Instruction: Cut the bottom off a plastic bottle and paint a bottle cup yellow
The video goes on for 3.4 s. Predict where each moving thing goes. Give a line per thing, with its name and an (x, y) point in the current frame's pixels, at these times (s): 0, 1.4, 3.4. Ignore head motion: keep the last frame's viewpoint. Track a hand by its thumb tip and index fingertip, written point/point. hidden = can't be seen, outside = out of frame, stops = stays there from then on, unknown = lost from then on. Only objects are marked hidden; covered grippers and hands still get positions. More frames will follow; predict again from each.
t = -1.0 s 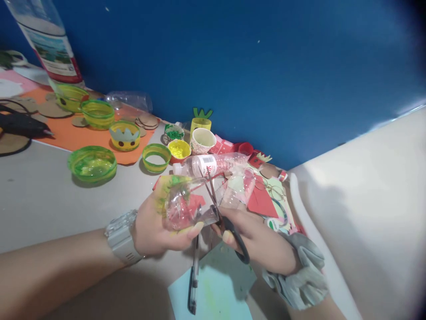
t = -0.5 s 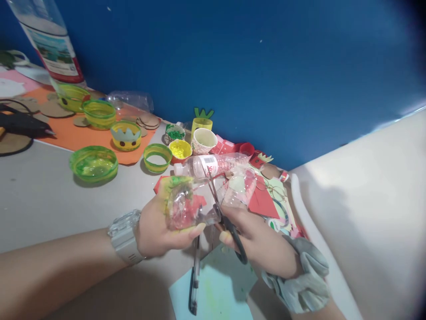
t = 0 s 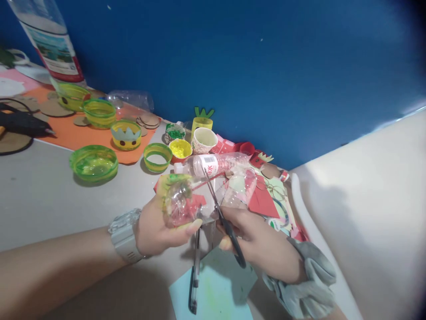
clear plastic bottle cup: (188, 203) hidden (182, 184)
black-handled scissors: (220, 214) (214, 208) (212, 203)
right hand: (206, 237)/(225, 236) (204, 224)/(214, 230) (209, 213)/(217, 222)

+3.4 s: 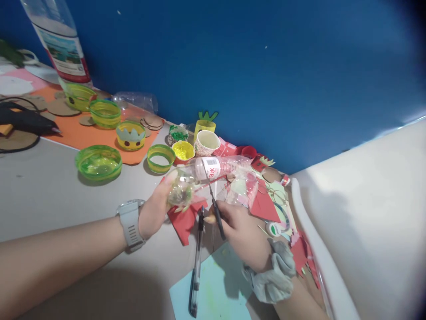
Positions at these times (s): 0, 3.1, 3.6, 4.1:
clear plastic bottle cup: (187, 186) (189, 195) (190, 190) (203, 200)
black-handled scissors: (215, 205) (215, 205) (220, 199) (239, 189)
left hand: (184, 167)/(195, 182) (176, 174)/(193, 179) (184, 162)/(194, 179) (200, 181)/(216, 192)
right hand: (212, 215)/(219, 224) (213, 217)/(225, 222) (207, 209)/(216, 223) (227, 197)/(223, 211)

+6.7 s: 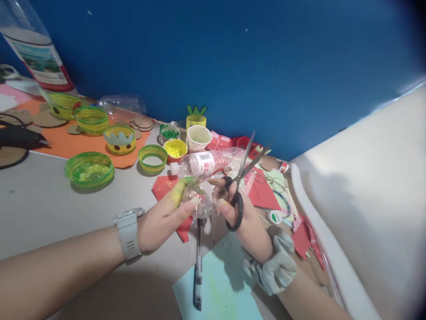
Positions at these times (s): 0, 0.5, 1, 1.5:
black-handled scissors: (238, 181) (224, 200) (246, 195) (226, 194)
right hand: (211, 199)/(209, 185) (195, 222)/(205, 194) (204, 209)/(215, 185) (200, 213)/(200, 191)

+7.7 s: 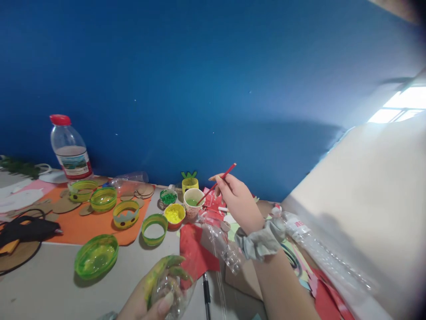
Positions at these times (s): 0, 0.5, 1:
red paintbrush: (216, 184) (215, 184) (226, 179)
right hand: (216, 176)/(211, 184) (217, 175)/(213, 187) (231, 169)/(223, 181)

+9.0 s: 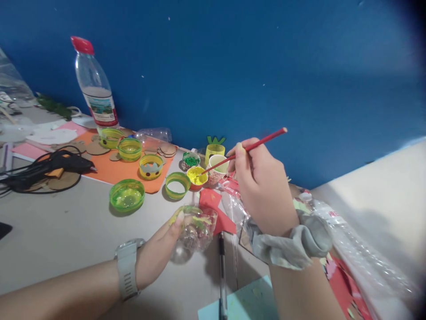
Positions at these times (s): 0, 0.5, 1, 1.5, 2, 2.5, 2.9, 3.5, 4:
clear plastic bottle cup: hidden (193, 232) (192, 232) (205, 250) (202, 243) (199, 237) (200, 236) (200, 235) (206, 253)
red paintbrush: (242, 152) (240, 153) (238, 156) (238, 162) (240, 161) (228, 161) (235, 160) (246, 154) (241, 155)
small cup of yellow paint: (197, 177) (197, 177) (197, 177) (197, 177) (197, 177) (197, 177) (197, 177) (198, 197) (199, 198)
right hand: (234, 148)/(232, 161) (233, 149)/(230, 163) (234, 150)/(231, 165) (233, 153)/(231, 174) (230, 157)/(233, 180) (219, 159)/(221, 177) (220, 161)/(218, 178) (232, 155)/(230, 170) (230, 155)/(230, 170)

